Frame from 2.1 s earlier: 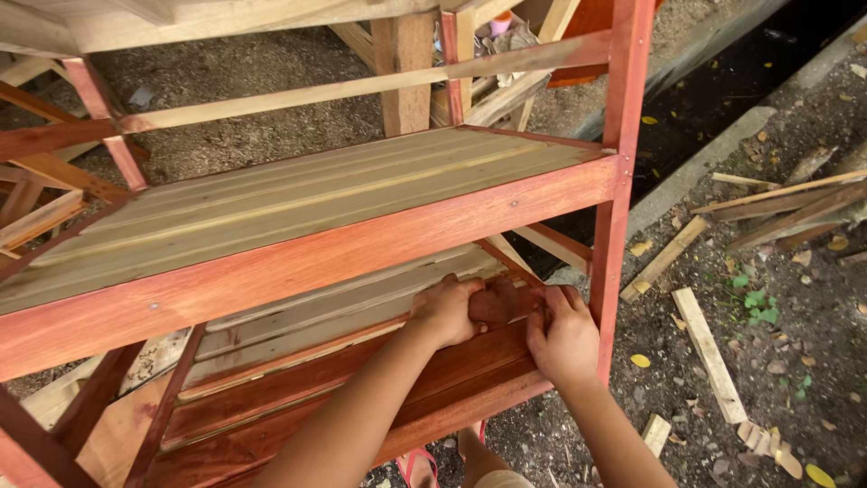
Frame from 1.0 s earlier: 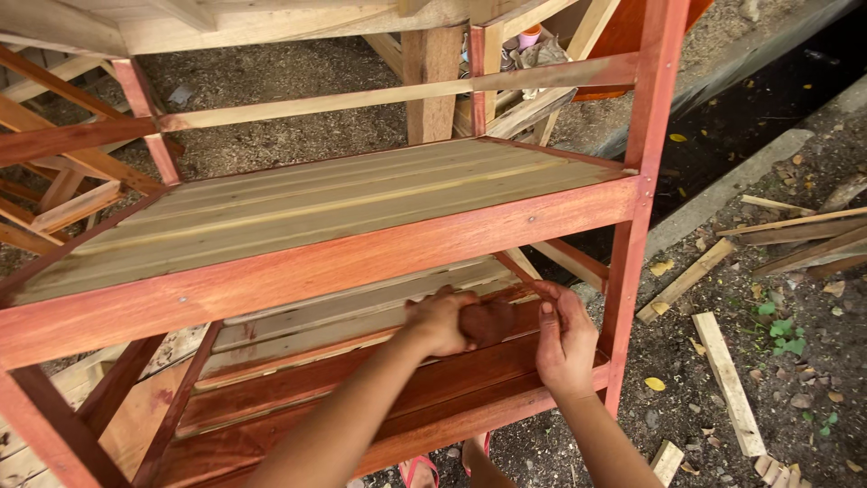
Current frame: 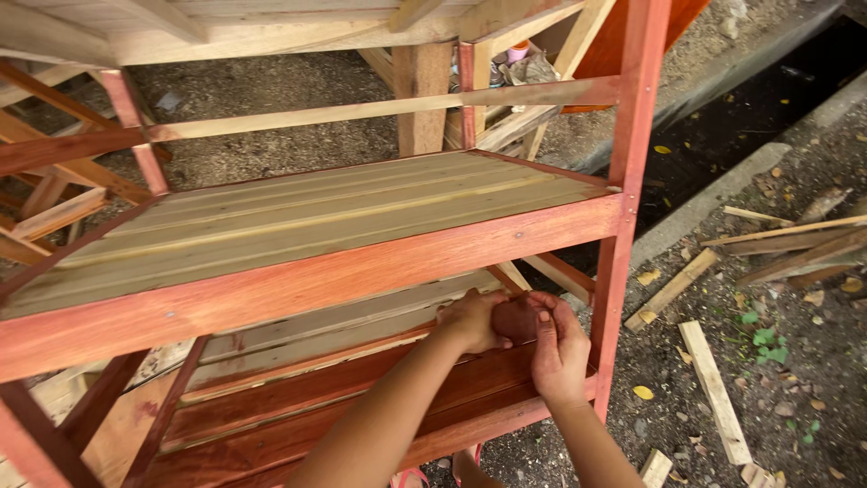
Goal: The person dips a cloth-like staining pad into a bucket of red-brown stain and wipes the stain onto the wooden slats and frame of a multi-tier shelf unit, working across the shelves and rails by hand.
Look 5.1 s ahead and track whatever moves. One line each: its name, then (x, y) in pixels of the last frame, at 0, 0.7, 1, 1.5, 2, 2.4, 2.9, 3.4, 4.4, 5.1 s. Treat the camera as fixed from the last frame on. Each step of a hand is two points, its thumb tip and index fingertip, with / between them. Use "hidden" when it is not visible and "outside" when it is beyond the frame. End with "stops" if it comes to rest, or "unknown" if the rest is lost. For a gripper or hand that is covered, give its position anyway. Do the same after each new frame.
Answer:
red-brown stained cloth pad: (513, 320) (233, 375) (240, 346) (269, 321) (280, 317) (332, 314) (242, 349) (290, 336) (209, 314) (199, 304)
left hand: (508, 352)/(504, 297) (199, 395)/(215, 355) (208, 363)/(208, 329) (238, 349)/(238, 309) (280, 338)/(233, 297) (298, 280)/(305, 284) (166, 362)/(165, 340) (221, 366)/(204, 348) (189, 383)/(170, 374) (198, 381)/(130, 364)
right hand: (544, 310)/(535, 296) (381, 301)/(371, 295) (351, 343)/(336, 343) (315, 374)/(315, 369) (352, 310)/(363, 256) (331, 266)/(326, 275) (225, 371)/(238, 333) (297, 361)/(287, 334) (236, 347)/(207, 346) (198, 352)/(170, 354)

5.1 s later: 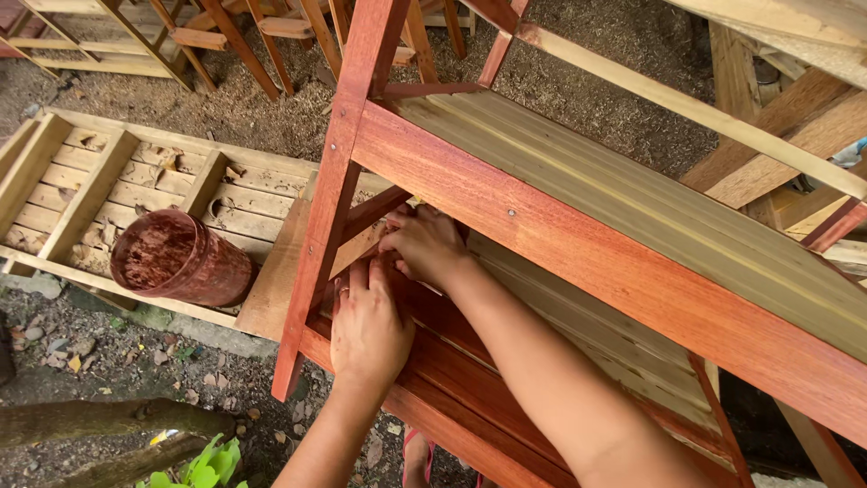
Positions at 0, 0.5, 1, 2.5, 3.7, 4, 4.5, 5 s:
red-brown stained cloth pad: (436, 233) (437, 244) (501, 289) (497, 292) (612, 363) (631, 411) (744, 480) (582, 375)
left hand: (403, 309)/(375, 255) (399, 309)/(373, 259) (393, 315)/(376, 267) (394, 315)/(376, 265) (626, 389)/(626, 357) (628, 434)/(646, 412) outside/(775, 472) (587, 382)/(594, 369)
right hand: (408, 270)/(390, 254) (395, 265)/(386, 243) (480, 324)/(463, 304) (484, 320)/(464, 305) (739, 481)/(738, 467) outside outside outside

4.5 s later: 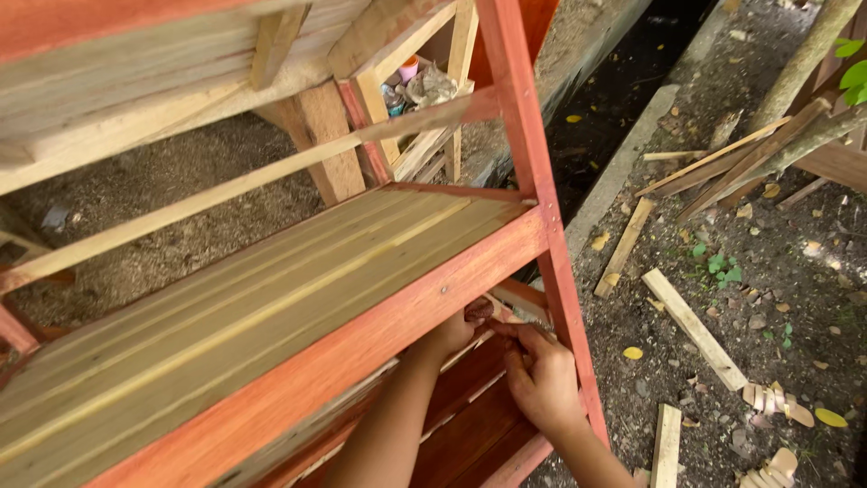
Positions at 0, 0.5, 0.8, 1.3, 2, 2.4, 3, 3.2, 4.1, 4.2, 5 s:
red-brown stained cloth pad: (477, 310) (360, 384) (386, 365) (427, 334) (469, 327) (480, 321) (401, 366) (327, 413) (313, 387) (327, 375) (230, 433)
left hand: (482, 308)/(479, 288) (366, 384)/(363, 369) (450, 299)/(446, 283) (421, 272)/(416, 251) (454, 341)/(473, 325) (478, 332)/(481, 320) (391, 384)/(405, 358) (302, 437)/(329, 394) (366, 366)/(356, 335) (380, 357)/(373, 325) (262, 416)/(246, 389)
right hand: (512, 348)/(501, 325) (502, 339)/(493, 321) (504, 340)/(498, 322) (512, 337)/(498, 320) (509, 332)/(496, 319) (512, 331)/(497, 318) (511, 329)/(494, 314) (493, 331)/(476, 320) (391, 331)/(376, 320) (391, 331)/(377, 319) (393, 329)/(383, 313)

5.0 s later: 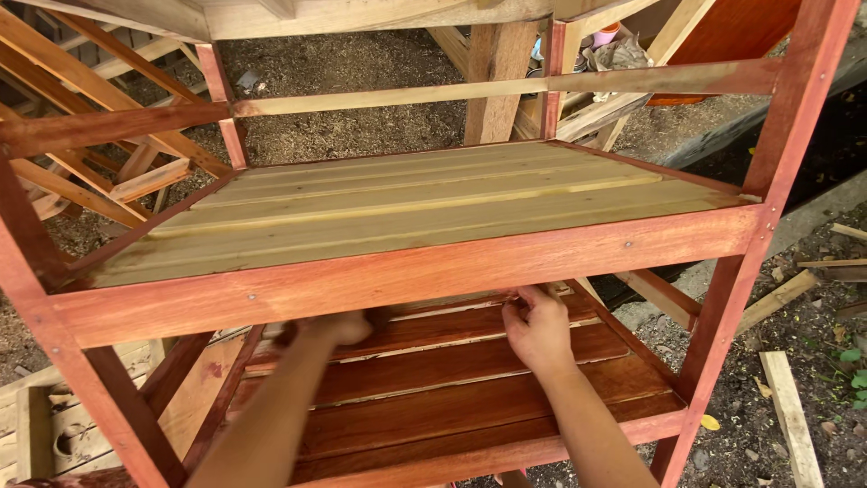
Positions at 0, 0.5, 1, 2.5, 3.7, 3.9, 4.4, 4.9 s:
red-brown stained cloth pad: (339, 325) (467, 310) (257, 335) (255, 313) (247, 343) (253, 327) (249, 335) (245, 334)
left hand: (367, 324)/(360, 296) (502, 316)/(509, 298) (289, 325)/(272, 316) (278, 365)/(257, 356) (245, 375)/(218, 368) (249, 387)/(221, 382) (118, 451)/(100, 445) (128, 436)/(105, 425)
right hand: (511, 305)/(507, 287) (525, 299)/(522, 287) (514, 294)/(501, 283) (246, 321)/(244, 311) (254, 356)/(235, 353) (250, 335)/(236, 336) (246, 340)/(230, 347) (244, 340)/(231, 342)

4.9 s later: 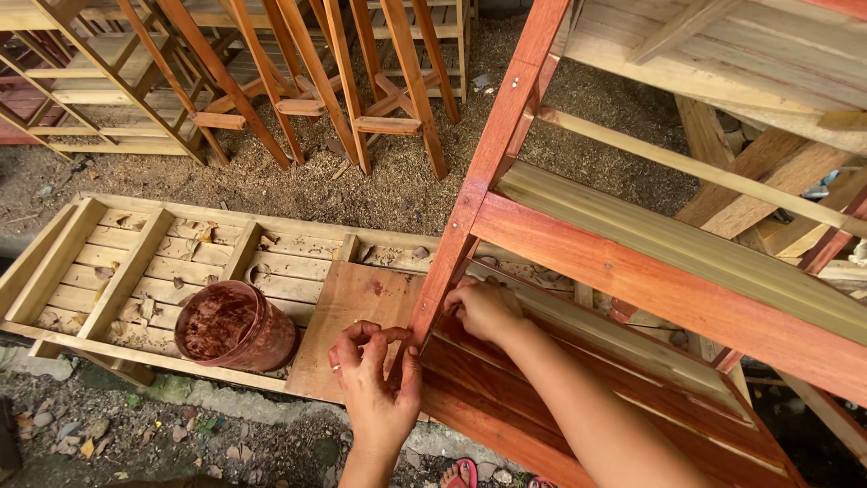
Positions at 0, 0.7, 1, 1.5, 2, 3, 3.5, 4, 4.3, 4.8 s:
red-brown stained cloth pad: (463, 313) (446, 343) (507, 387) (446, 360) (687, 470) (513, 346) (753, 454) (613, 375) (462, 293) (731, 419)
left hand: (408, 351)/(401, 334) (393, 369)/(397, 346) (383, 361)/(390, 339) (416, 367)/(431, 344) (538, 393)/(557, 381) (509, 360)/(511, 323) (544, 383)/(524, 350) (499, 361)/(481, 349) (482, 377)/(465, 340) (560, 368)/(531, 329)
right hand: (461, 317)/(449, 312) (444, 353)/(432, 339) (493, 407)/(480, 399) (441, 369)/(438, 355) (673, 477)/(670, 455) (484, 353)/(495, 323) (727, 458)/(722, 430) (602, 382)/(600, 362) (452, 301)/(454, 291) (719, 424)/(717, 403)

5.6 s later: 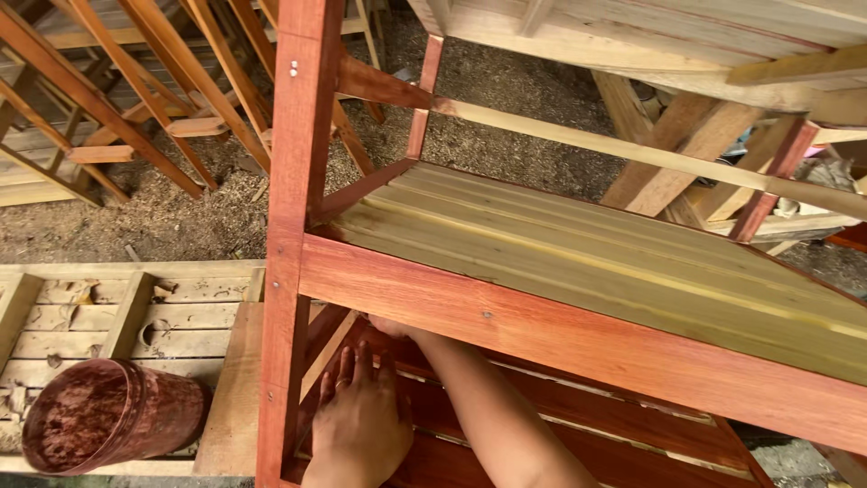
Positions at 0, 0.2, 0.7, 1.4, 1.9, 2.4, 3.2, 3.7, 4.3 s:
red-brown stained cloth pad: (541, 360) (508, 346) (443, 320) (375, 311) (379, 301) (388, 287) hidden hidden hidden
left hand: (404, 393)/(384, 346) (422, 376)/(399, 327) (407, 379)/(377, 339) (382, 373)/(357, 327) (376, 373)/(358, 337) (374, 369)/(361, 332) (392, 368)/(386, 323) (392, 376)/(378, 337) (499, 377)/(485, 367)
right hand: (382, 309)/(382, 290) (444, 331)/(439, 307) (438, 335)/(427, 305) (385, 318)/(365, 312) (391, 308)/(373, 298) (386, 291)/(372, 286) (551, 345)/(543, 337) (363, 298)/(369, 275) (665, 345)/(675, 337)

